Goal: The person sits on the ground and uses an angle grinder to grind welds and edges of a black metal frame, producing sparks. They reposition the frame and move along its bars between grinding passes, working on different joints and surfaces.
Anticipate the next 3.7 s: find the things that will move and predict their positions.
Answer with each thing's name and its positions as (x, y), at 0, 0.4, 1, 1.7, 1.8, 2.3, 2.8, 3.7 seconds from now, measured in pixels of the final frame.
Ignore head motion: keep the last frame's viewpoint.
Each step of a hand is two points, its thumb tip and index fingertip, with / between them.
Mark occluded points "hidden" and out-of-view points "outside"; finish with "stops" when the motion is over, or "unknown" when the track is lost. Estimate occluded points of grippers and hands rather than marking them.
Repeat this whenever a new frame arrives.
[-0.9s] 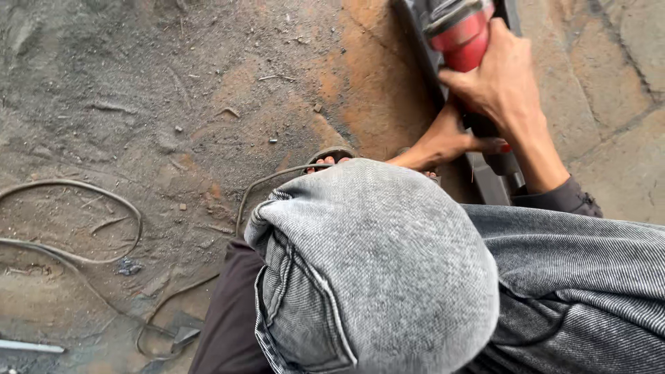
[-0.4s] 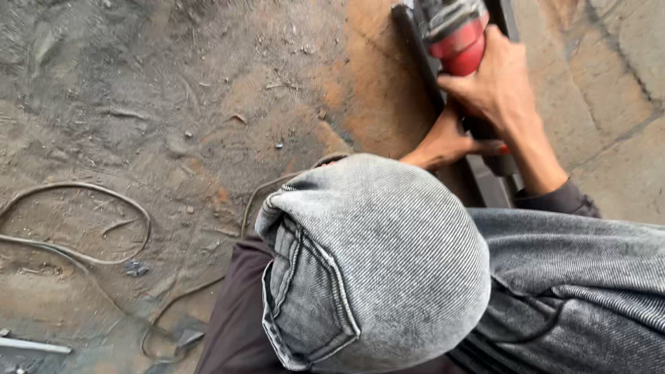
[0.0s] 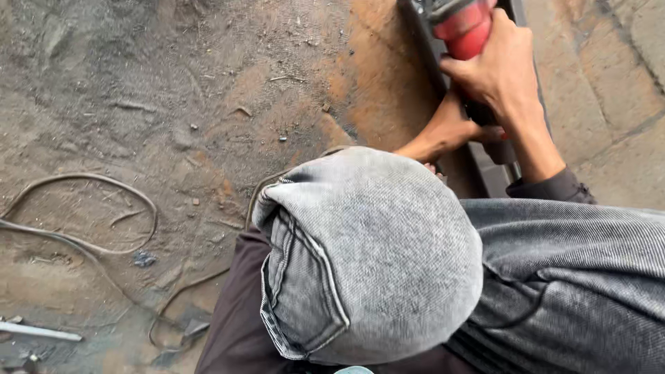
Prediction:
red angle grinder: (463, 28) (455, 34) (455, 40) (461, 43) (466, 50) (475, 52) (467, 45) (484, 32)
left hand: (503, 136)/(479, 69) (500, 138)/(479, 71) (497, 143)/(478, 77) (495, 151)/(478, 87) (497, 154)/(479, 90) (505, 157)/(488, 89) (505, 152)/(485, 86) (508, 144)/(487, 75)
right hand: (445, 61)/(480, 35) (442, 64)/(479, 37) (438, 76)/(477, 44) (447, 76)/(485, 52) (449, 79)/(486, 55) (460, 80)/(494, 55) (454, 77)/(492, 53) (459, 67)/(494, 42)

